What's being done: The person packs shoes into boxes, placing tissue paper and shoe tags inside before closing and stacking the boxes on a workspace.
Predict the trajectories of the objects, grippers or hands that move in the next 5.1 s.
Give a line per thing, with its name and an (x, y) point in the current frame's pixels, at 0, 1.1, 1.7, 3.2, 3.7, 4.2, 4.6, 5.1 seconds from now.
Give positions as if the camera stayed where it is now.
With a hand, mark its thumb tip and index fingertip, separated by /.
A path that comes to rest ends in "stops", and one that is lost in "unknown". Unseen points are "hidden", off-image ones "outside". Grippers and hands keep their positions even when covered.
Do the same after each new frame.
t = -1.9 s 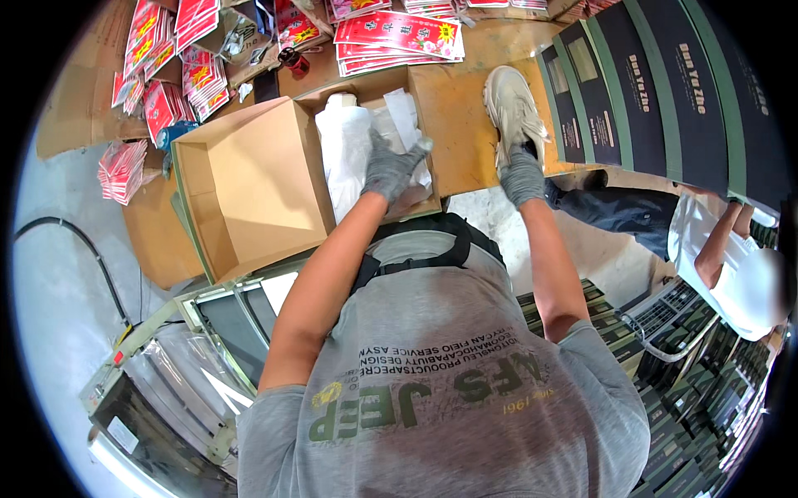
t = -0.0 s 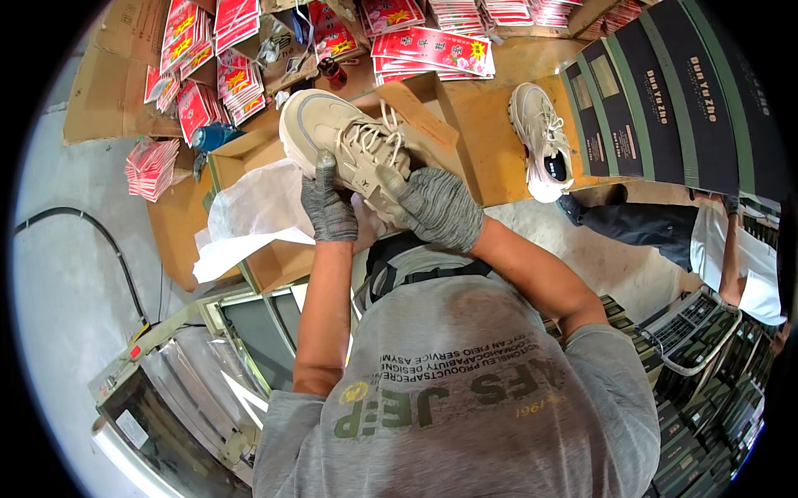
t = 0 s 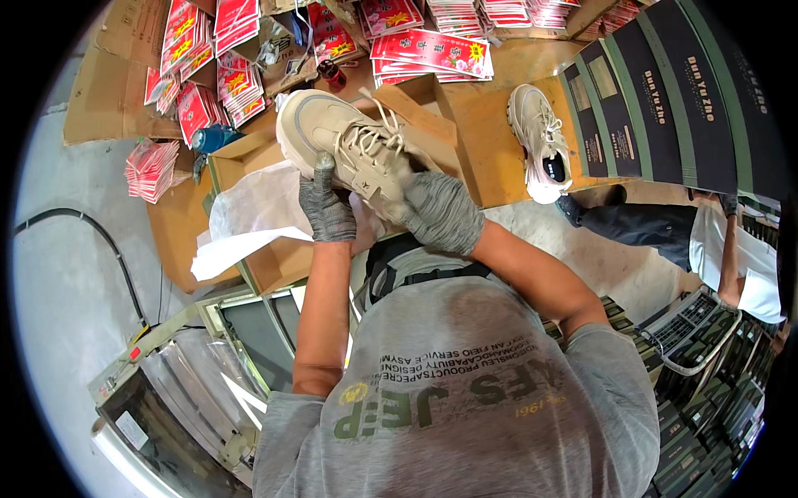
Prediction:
beige sneaker: (347, 149) (416, 3) outside (466, 71) (384, 140) (373, 177) (356, 135) (356, 135)
white tissue paper: (253, 218) (253, 218) (253, 218) (253, 218) (253, 218) (253, 218) (297, 220) (371, 149)
left hand: (324, 156)/(316, 141) outside (512, 1)/outside (450, 112)/(399, 59) (393, 182)/(354, 145) (384, 205)/(346, 174) (333, 205)/(280, 199) (385, 185)/(380, 168)
right hand: (389, 207)/(391, 149) (500, 126)/(536, 43) (598, 54)/(556, 8) (489, 133)/(471, 100) (398, 189)/(391, 195) (457, 186)/(480, 155) (440, 188)/(442, 172) (558, 155)/(579, 136)

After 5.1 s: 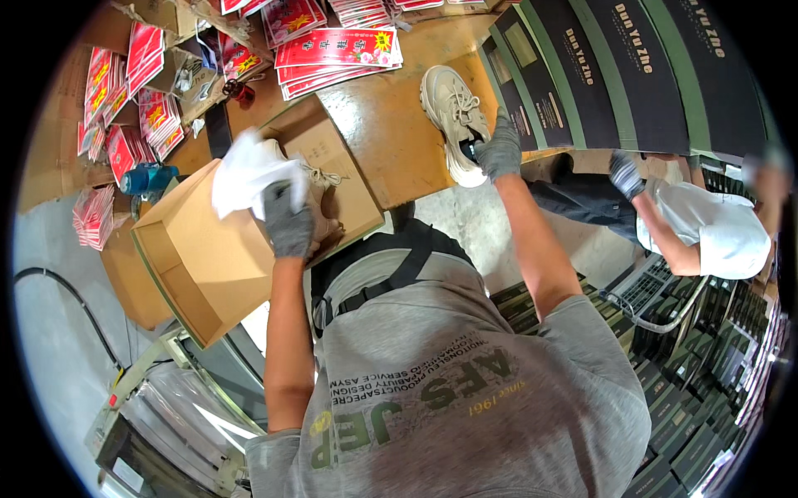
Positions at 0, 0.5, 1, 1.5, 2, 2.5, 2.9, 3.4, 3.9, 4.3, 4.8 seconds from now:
beige sneaker: (455, 122) (411, 120) (354, 133) (320, 87) outside outside outside (376, 66) (424, 55) (321, 88) (239, 189)
white tissue paper: (259, 174) (324, 218) stops
left hand: (296, 200)/(289, 184) (350, 123)/(321, 106) (340, 91)/(334, 90) (260, 46)/(295, 30) (341, 42)/(290, 12) (329, 72)/(302, 30) (343, 127)/(220, 51) (362, 134)/(208, 28) (397, 160)/(255, 35) (273, 67)/(187, 30) (286, 195)/(247, 173)
right hand: (477, 134)/(499, 111) (443, 137)/(448, 108) (410, 150)/(398, 119) (439, 164)/(433, 100) (453, 79)/(409, 54) (320, 71)/(311, 17) (342, 118)/(338, 76) (380, 140)/(371, 103) (397, 140)/(405, 94) (472, 113)/(442, 86) (311, 163)/(283, 139)

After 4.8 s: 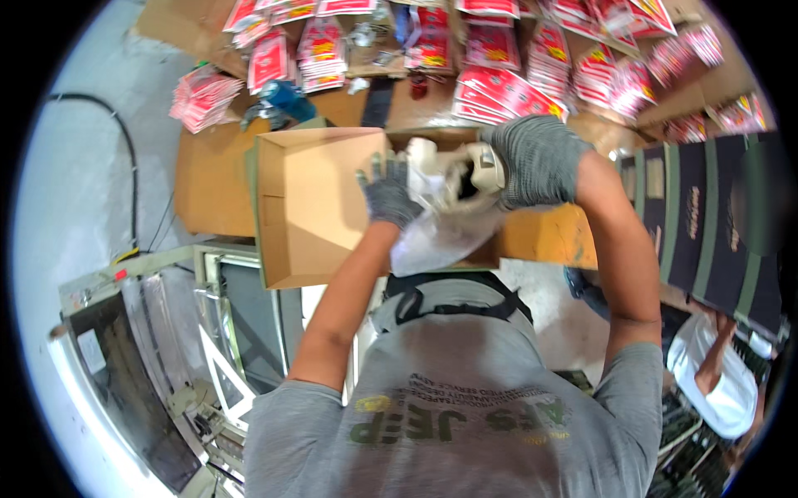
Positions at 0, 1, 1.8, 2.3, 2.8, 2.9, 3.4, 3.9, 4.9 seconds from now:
beige sneaker: (459, 181) (424, 174) (476, 185) stops
olive green shoebox: (368, 205) (368, 205) (368, 205) (368, 205) (368, 205) (368, 205) (385, 205) (442, 199) (476, 201)
red insole packet: hidden outside outside (235, 58) (452, 202) (456, 208) (456, 211) hidden hidden
left hand: (426, 196)/(402, 155) (271, 50)/(261, 43) (246, 12)/(247, 17) (230, 109)/(224, 106) (457, 276)/(447, 270) (454, 288)/(442, 281) (376, 267)/(365, 257) (404, 241)/(387, 228) (434, 146)/(422, 130)
right hand: (510, 196)/(493, 161) (477, 205)/(486, 178) (481, 209)/(487, 180) (479, 208)/(485, 177) (456, 203)/(486, 171) (458, 204)/(487, 171) (462, 198)/(498, 176) (495, 203)/(493, 204) (498, 249)/(506, 250)

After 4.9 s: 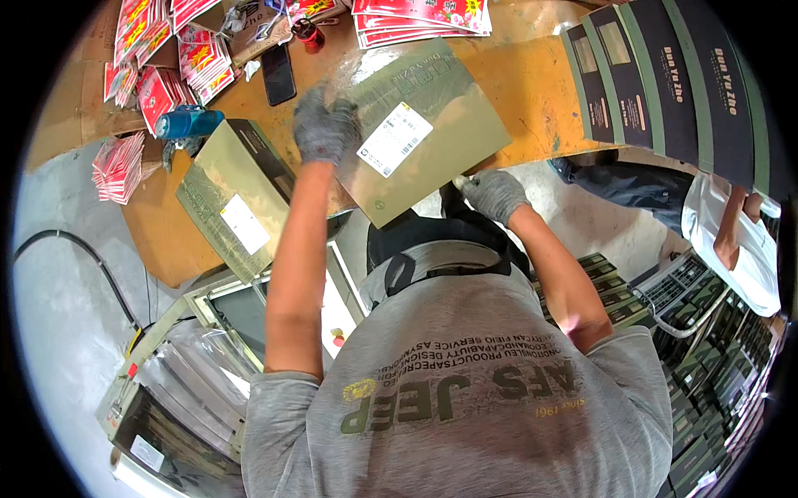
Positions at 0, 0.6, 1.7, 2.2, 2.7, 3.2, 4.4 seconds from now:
olive green shoebox: (411, 131) (418, 135) (456, 144) (498, 129) (500, 129) (456, 140) (416, 127)
red insole packet: hidden hidden (407, 102) (447, 119) (475, 123) hidden hidden
left hand: (342, 93)/(324, 82) (357, 150)/(369, 154) (385, 177)/(419, 158) (449, 161)/(441, 134) (474, 196)/(477, 161) (369, 169)/(358, 151) (319, 126)/(339, 118)
right hand: (461, 170)/(471, 166) (482, 139)/(496, 122) (496, 200)/(508, 166) (509, 213)/(519, 201) (509, 213)/(517, 202) (504, 205)/(508, 198) (493, 206)/(499, 167)

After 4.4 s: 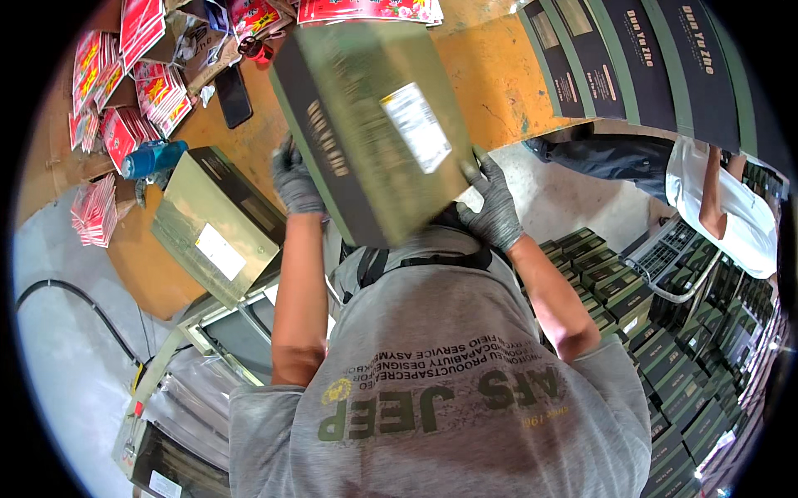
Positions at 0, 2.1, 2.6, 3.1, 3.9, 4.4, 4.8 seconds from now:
olive green shoebox: (374, 131) (354, 125) (348, 116) (368, 124) (378, 131) (371, 128) (271, 151)
small red and black cutter: (257, 52) (386, 64) (289, 107) (255, 65) stops
left hand: (277, 145)/(297, 132) (341, 128)/(377, 140) (315, 103)/(299, 101) (276, 70)/(252, 64) (332, 162)/(332, 176) (331, 164)/(329, 173) (251, 291)/(259, 265)
right hand: (464, 200)/(465, 160) (367, 74)/(398, 58) (416, 162)/(433, 123) (443, 154)/(480, 130) (445, 136)/(442, 115) (437, 142)/(433, 108) (351, 168)/(319, 142)

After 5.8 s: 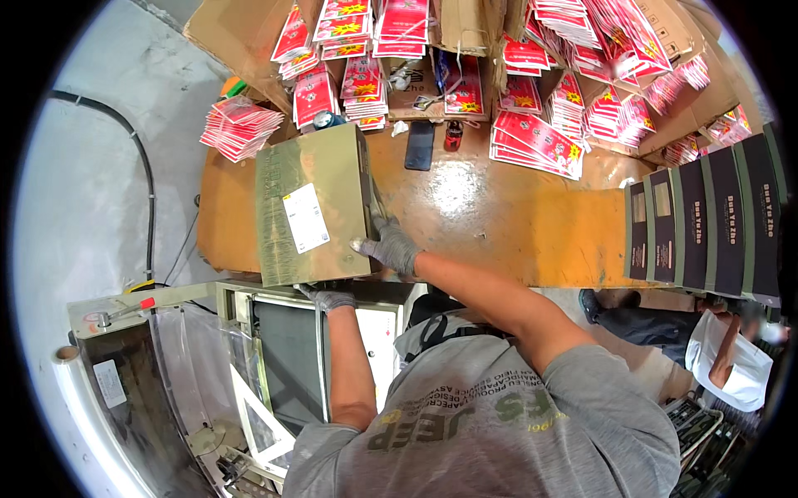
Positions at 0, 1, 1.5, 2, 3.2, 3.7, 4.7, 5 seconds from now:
olive green shoebox: (763, 214) hidden hidden (735, 205) (494, 236) (496, 242) (494, 240) (518, 248)
left hand: (298, 277)/(311, 251) (406, 227)/(423, 220) (369, 266)/(377, 262) (395, 264)/(405, 259) (446, 255)/(442, 259) (454, 258)/(444, 261) (450, 262)/(439, 262) (446, 303)/(435, 256)

